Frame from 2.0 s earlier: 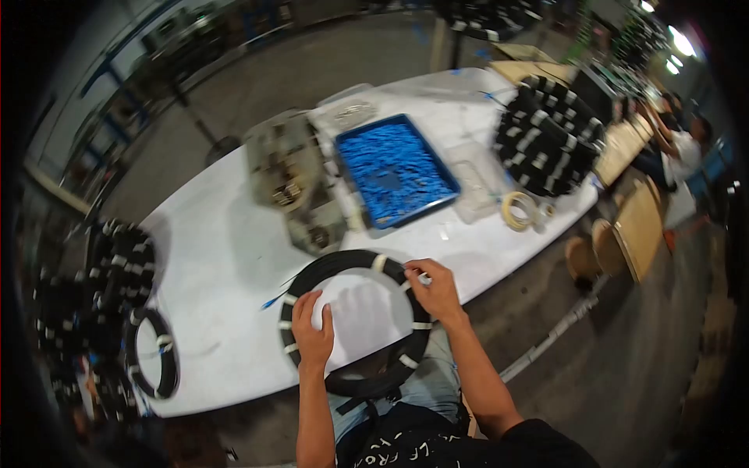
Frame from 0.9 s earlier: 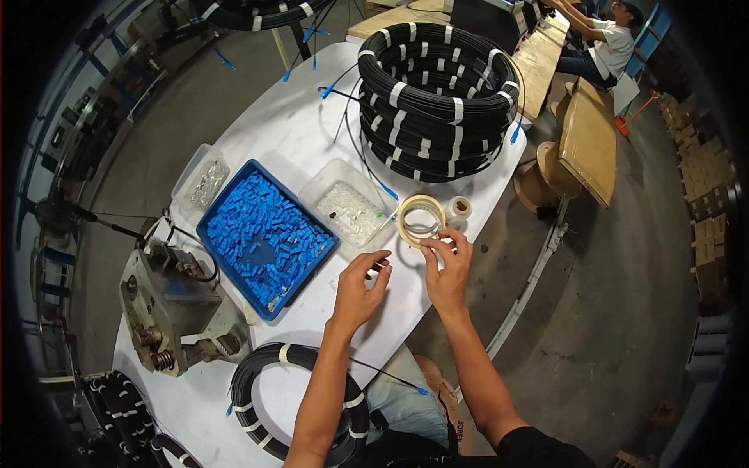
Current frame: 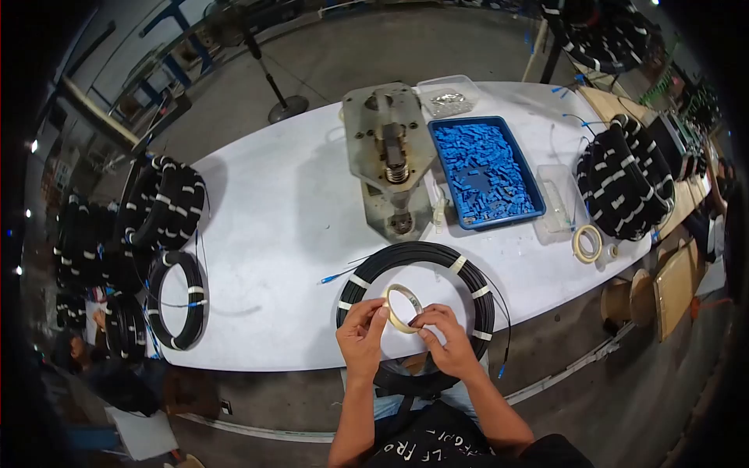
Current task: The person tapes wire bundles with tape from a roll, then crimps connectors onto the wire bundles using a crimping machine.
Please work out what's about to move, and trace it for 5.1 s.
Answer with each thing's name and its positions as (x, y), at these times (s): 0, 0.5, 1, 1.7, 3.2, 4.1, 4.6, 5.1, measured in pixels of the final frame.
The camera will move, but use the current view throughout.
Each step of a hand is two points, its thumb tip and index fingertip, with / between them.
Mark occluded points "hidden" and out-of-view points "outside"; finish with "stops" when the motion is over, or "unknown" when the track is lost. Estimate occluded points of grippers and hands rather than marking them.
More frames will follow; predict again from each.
black wire coil with white tape bands: (414, 317) (414, 317) (416, 317) (417, 311) (416, 257) (408, 242) (410, 243) (407, 251)
cream masking tape roll: (404, 308) (404, 311) (423, 302) (426, 285) (421, 303) (404, 255) (411, 246) (411, 239)
left hand: (382, 309)/(383, 302) (403, 313)/(402, 310) (391, 276)/(378, 252) (383, 278)/(373, 254) (381, 292)/(371, 237) (396, 233)/(366, 197) (397, 235)/(372, 204) (403, 266)/(382, 211)
right hand: (420, 335)/(417, 326) (410, 333)/(413, 305) (432, 290)/(428, 286) (431, 288)/(430, 277) (428, 283)/(423, 280) (394, 239)/(395, 241) (393, 257)/(399, 236) (397, 253)/(394, 232)

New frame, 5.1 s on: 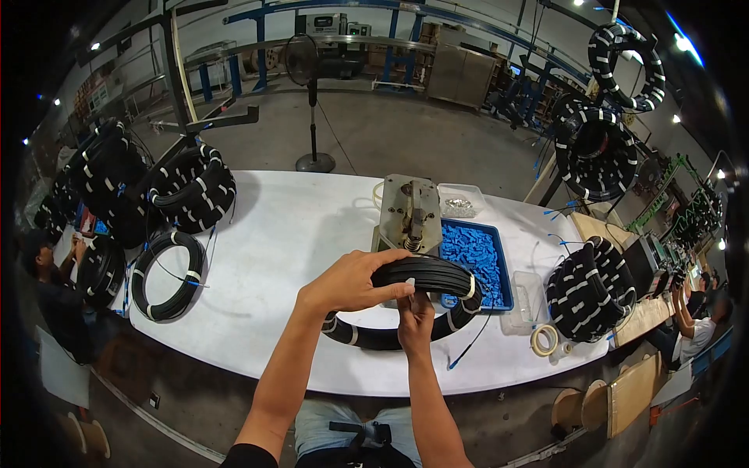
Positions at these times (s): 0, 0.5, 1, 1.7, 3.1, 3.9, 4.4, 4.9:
cream masking tape roll: (408, 292) (400, 253) (395, 245) (403, 244) (401, 219) (430, 265) (428, 283) (431, 304)
left hand: (413, 293)/(403, 260) (411, 295)/(403, 263) (411, 293)/(399, 261) (413, 308)/(401, 270) (411, 270)/(378, 242) (400, 258)/(384, 240) (407, 269)/(394, 245) (403, 264)/(387, 237)
right hand: (399, 295)/(401, 281) (399, 323)/(403, 321) (420, 249)/(424, 252) (391, 234)/(410, 241) (402, 207)/(393, 207) (445, 248)/(423, 240) (439, 254)/(420, 268) (444, 290)/(417, 274)

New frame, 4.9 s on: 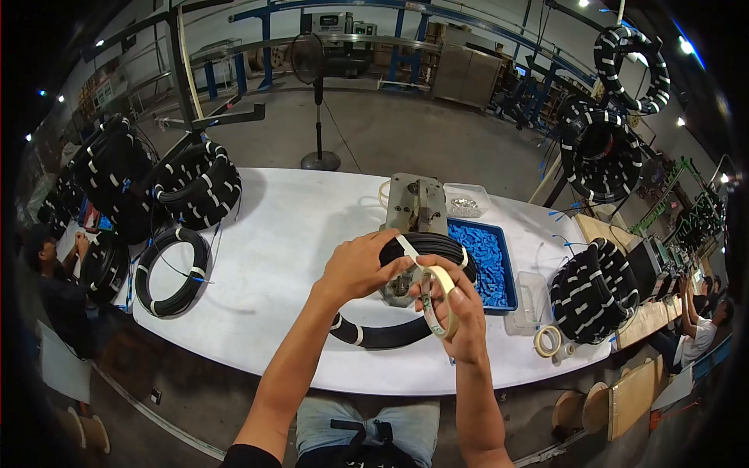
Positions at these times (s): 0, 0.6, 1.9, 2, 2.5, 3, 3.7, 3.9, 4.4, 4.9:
black wire coil with white tape bands: (404, 290) (399, 288) (408, 290) (408, 291) (406, 291) (409, 293) (409, 293) (410, 292) (412, 291) (390, 297)
cream masking tape roll: (438, 302) (412, 323) (397, 297) (399, 297) (396, 297) (395, 291) (404, 318) (390, 356) (399, 362) (397, 365)
left hand: (410, 262)/(394, 235) (396, 266)/(386, 235) (396, 272)/(389, 241) (394, 274)/(390, 239) (396, 272)/(385, 241) (403, 277)/(386, 240) (397, 273)/(389, 237) (397, 271)/(389, 237) (394, 267)/(388, 238) (357, 278)/(347, 247)
right hand: (451, 288)/(425, 271) (426, 313)/(409, 315) (401, 283)/(392, 268) (404, 276)/(394, 273) (399, 277)/(390, 282) (400, 273)/(391, 275) (397, 292)/(388, 295) (381, 353)/(379, 346) (376, 374)/(371, 353) (440, 314)/(456, 309)

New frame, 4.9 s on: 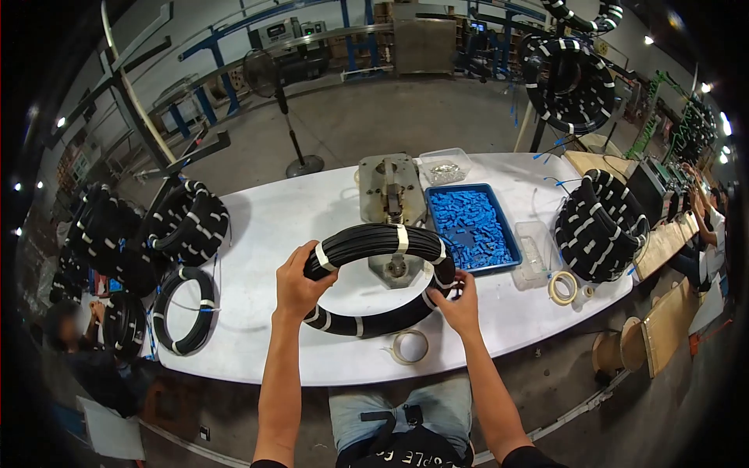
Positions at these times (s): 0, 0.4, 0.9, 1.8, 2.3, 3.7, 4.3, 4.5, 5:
black wire coil with white tape bands: (378, 281) (356, 286) (358, 279) (361, 286) (350, 284) (370, 283) (384, 273) (381, 268) (376, 264)
cream masking tape roll: (410, 346) (410, 346) (410, 346) (410, 346) (410, 346) (410, 346) (410, 346) (409, 346) (401, 325)
left hand: (337, 270)/(319, 243) (309, 287)/(292, 266) (315, 290)/(304, 282) (337, 307)/(341, 307) (311, 314)/(309, 324) (349, 289)/(341, 250) (379, 269)/(384, 235) (361, 256)/(367, 228) (370, 249)/(372, 214)
right hand: (436, 286)/(453, 277) (410, 279)/(418, 268) (406, 267)/(408, 235) (403, 269)/(399, 239) (392, 280)/(390, 233) (407, 272)/(401, 237) (451, 288)/(476, 269) (395, 353)/(402, 336) (400, 326)/(400, 321)

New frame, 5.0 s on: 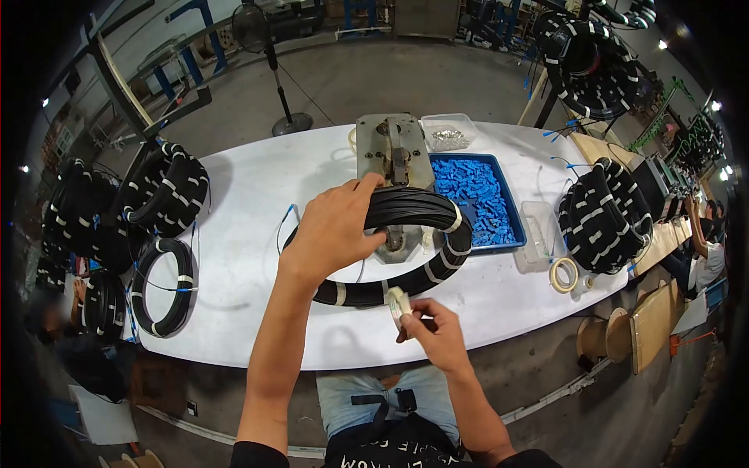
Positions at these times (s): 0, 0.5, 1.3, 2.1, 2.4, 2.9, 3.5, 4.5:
black wire coil with white tape bands: (379, 246) (389, 248) (395, 252) (385, 256) (380, 260) (376, 264) stops
cream masking tape roll: (400, 311) (403, 261) (395, 268) (385, 243) (374, 203) (368, 194) (371, 184) (383, 155)
left hand: (372, 228)/(377, 185) (366, 238)/(403, 197) (399, 233)/(405, 212) (392, 232)/(388, 193) (382, 237)/(379, 199) (371, 242)/(371, 201) (380, 236)/(374, 206) (385, 236)/(352, 189)
right hand: (402, 318)/(402, 310) (413, 259)/(399, 244) (406, 252)/(397, 241) (382, 234)/(374, 226) (374, 231)/(373, 216) (370, 232)/(373, 216) (387, 273)/(387, 260) (379, 142)/(367, 144)

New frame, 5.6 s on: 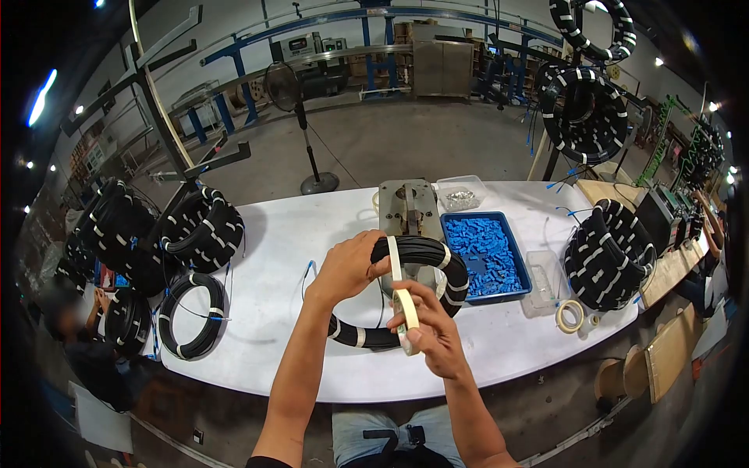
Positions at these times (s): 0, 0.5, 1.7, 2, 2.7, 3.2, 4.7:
cream masking tape roll: (405, 322) (399, 332) (400, 317) (398, 315) (411, 293) (400, 308) (413, 339)
left hand: (394, 260)/(382, 238) (389, 262)/(384, 237) (401, 248)/(397, 230) (401, 263)/(392, 230) (404, 271)/(394, 240) (401, 277)/(392, 241) (397, 270)/(388, 244)
right hand: (405, 337)/(389, 329) (404, 339)/(389, 332) (397, 320)/(394, 318) (394, 319)/(392, 315) (401, 283)/(401, 266) (403, 278)/(398, 277) (408, 337)/(408, 342)

